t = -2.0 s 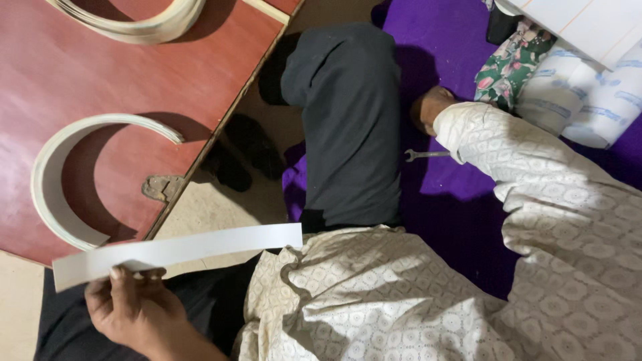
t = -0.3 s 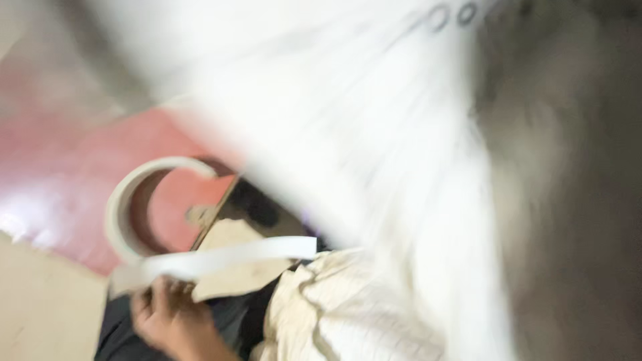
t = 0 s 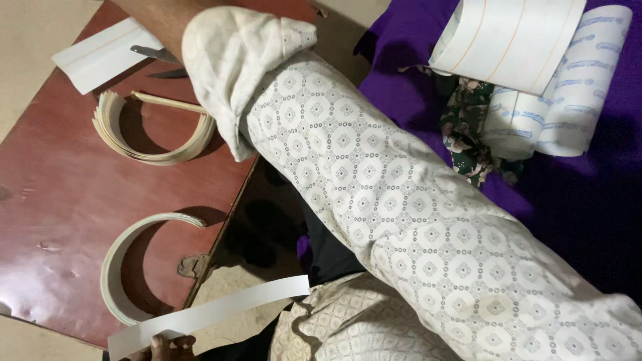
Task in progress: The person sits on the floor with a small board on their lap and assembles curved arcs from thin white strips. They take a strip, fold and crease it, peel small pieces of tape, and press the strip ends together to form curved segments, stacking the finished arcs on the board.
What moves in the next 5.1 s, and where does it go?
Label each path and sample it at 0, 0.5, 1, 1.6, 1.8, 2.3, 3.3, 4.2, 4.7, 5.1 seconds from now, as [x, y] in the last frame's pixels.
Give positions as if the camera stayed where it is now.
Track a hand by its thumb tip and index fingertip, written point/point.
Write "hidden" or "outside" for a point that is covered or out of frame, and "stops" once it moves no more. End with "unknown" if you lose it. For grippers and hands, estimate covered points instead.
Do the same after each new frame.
white paper strip: [209, 313] [212, 301] [206, 307] [207, 300] [208, 306] [223, 315] [218, 311] [198, 330] [197, 331] [205, 323]
left hand: [148, 321]/[142, 314] [152, 330]/[145, 324] [146, 335]/[144, 334] [154, 313]/[148, 305] [153, 315]/[157, 306] [160, 321]/[156, 310] [168, 316]/[158, 307] [171, 325]/[155, 323] [164, 327]/[156, 327] [166, 325]/[163, 317]
right hand: [127, 165]/[133, 141] [165, 57]/[181, 36] [355, 123]/[365, 110] [265, 196]/[248, 184] [201, 288]/[167, 285] [181, 300]/[138, 285] [181, 284]/[167, 287] [164, 313]/[150, 309] [164, 311]/[158, 307] [166, 305]/[161, 301]

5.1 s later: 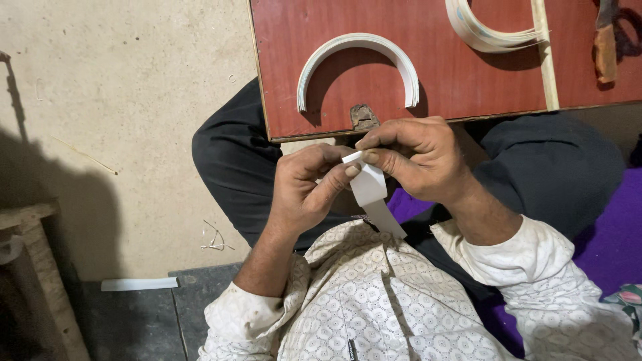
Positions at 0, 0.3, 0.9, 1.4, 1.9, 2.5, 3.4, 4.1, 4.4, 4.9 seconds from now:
white paper strip: [372, 201] [367, 199] [359, 200] [334, 225] [332, 203] [361, 208] [361, 216] [355, 188] [358, 194] [341, 187]
left hand: [353, 167]/[353, 158] [348, 164]/[350, 160] [351, 156]/[348, 144] [349, 144]/[343, 146] [320, 139]/[322, 138] [349, 166]/[355, 158] [342, 143]/[325, 154] [334, 171]/[334, 172] [342, 173]/[337, 174] [319, 171]/[315, 184]
right hand: [369, 156]/[367, 147] [365, 170]/[358, 146] [365, 138]/[357, 127] [355, 140]/[350, 131] [385, 100]/[377, 93] [367, 150]/[357, 141] [372, 119]/[377, 113] [354, 163]/[345, 150] [360, 168]/[353, 159] [362, 152]/[364, 144]

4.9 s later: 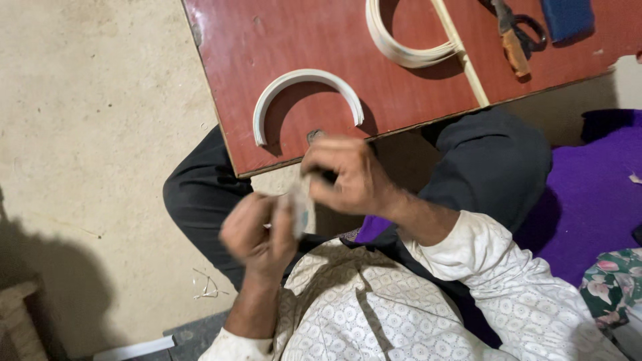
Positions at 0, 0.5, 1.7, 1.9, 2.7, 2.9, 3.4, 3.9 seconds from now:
white paper strip: [300, 209] [231, 195] [377, 11] hidden hidden hidden hidden hidden
left hand: [277, 198]/[276, 211] [146, 193]/[174, 190] [273, 191]/[280, 184] [271, 184]/[276, 177] [275, 111]/[260, 97] [273, 104]/[257, 99] [266, 98]/[260, 101] [272, 110]/[265, 98]
right hand: [313, 175]/[314, 168] [308, 206]/[302, 193] [390, 39]/[399, 31] [396, 45]/[409, 34] [503, 193]/[510, 177] [517, 165]/[525, 169] [567, 77]/[568, 58] [381, 99]/[384, 86]

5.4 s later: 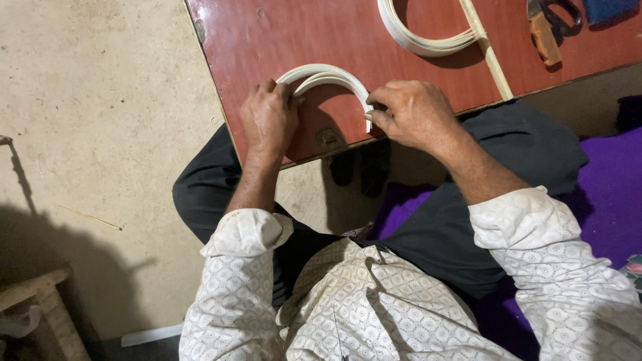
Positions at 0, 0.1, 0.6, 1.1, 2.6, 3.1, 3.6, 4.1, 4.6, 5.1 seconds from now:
white paper strip: hidden hidden [325, 82] [306, 103] [358, 209] [374, 223] [379, 225] [370, 234] [368, 240] [377, 238]
curved stack of white strips: [323, 70] [323, 71] [323, 71] [320, 69] [306, 60] stops
left hand: [299, 98]/[288, 94] [301, 100]/[293, 95] [293, 93]/[279, 94] [316, 119]/[310, 111] [312, 142]/[299, 116] [329, 162]/[326, 147] [327, 160]/[324, 147] [326, 166]/[324, 158] [327, 178]/[330, 174] [337, 179]/[330, 162]
right hand: [367, 116]/[373, 103] [367, 117]/[373, 103] [366, 116]/[373, 102] [360, 103]/[370, 72] [343, 179]/[328, 126] [345, 156]/[335, 133] [349, 156]/[338, 135] [347, 159]/[337, 142] [348, 171]/[336, 164] [353, 166]/[344, 157]

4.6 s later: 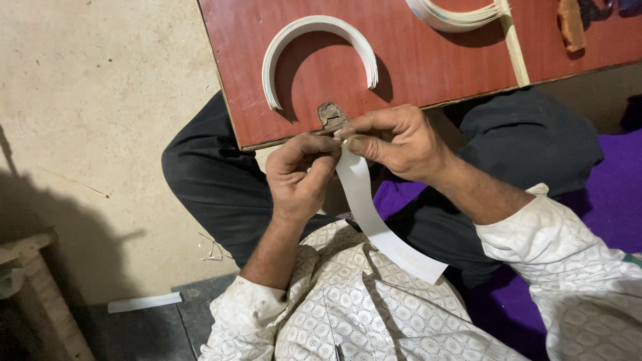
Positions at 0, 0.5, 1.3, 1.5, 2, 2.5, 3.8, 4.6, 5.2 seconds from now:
white paper strip: [369, 221] [379, 220] [378, 220] [386, 220] [377, 229] [344, 167] [296, 168] [354, 134] [339, 168]
left hand: [330, 153]/[333, 148] [341, 154]/[334, 135] [341, 151]/[338, 141] [348, 147]/[348, 139] [345, 138]/[342, 146] [287, 143]/[294, 145] [247, 163]/[255, 160] [305, 122]/[267, 77] [294, 113]/[270, 79]
right hand: [353, 146]/[340, 137] [360, 141]/[350, 130] [357, 140]/[353, 133] [358, 138]/[353, 131] [352, 142]/[357, 130] [374, 117]/[366, 106] [384, 96]/[384, 91] [345, 144]/[337, 133] [343, 140]/[338, 114]

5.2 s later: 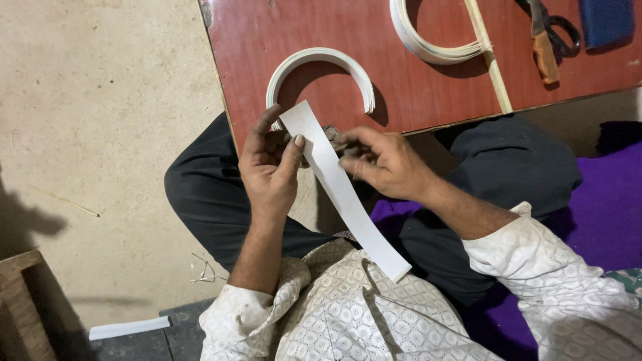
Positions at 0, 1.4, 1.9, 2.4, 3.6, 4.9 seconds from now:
white paper strip: [339, 191] [403, 10] hidden hidden hidden hidden
white paper strip: hidden hidden hidden hidden [323, 68] [357, 85]
left hand: [298, 140]/[278, 110] [318, 166]/[321, 159] [284, 125]/[276, 126] [285, 88]/[269, 74] [273, 69]/[259, 85] [349, 152]/[348, 160]
right hand: [344, 165]/[339, 142] [430, 59]/[438, 57] [402, 65]/[413, 60] [381, 89]/[395, 79] [375, 93]/[389, 85] [364, 92]/[366, 70]

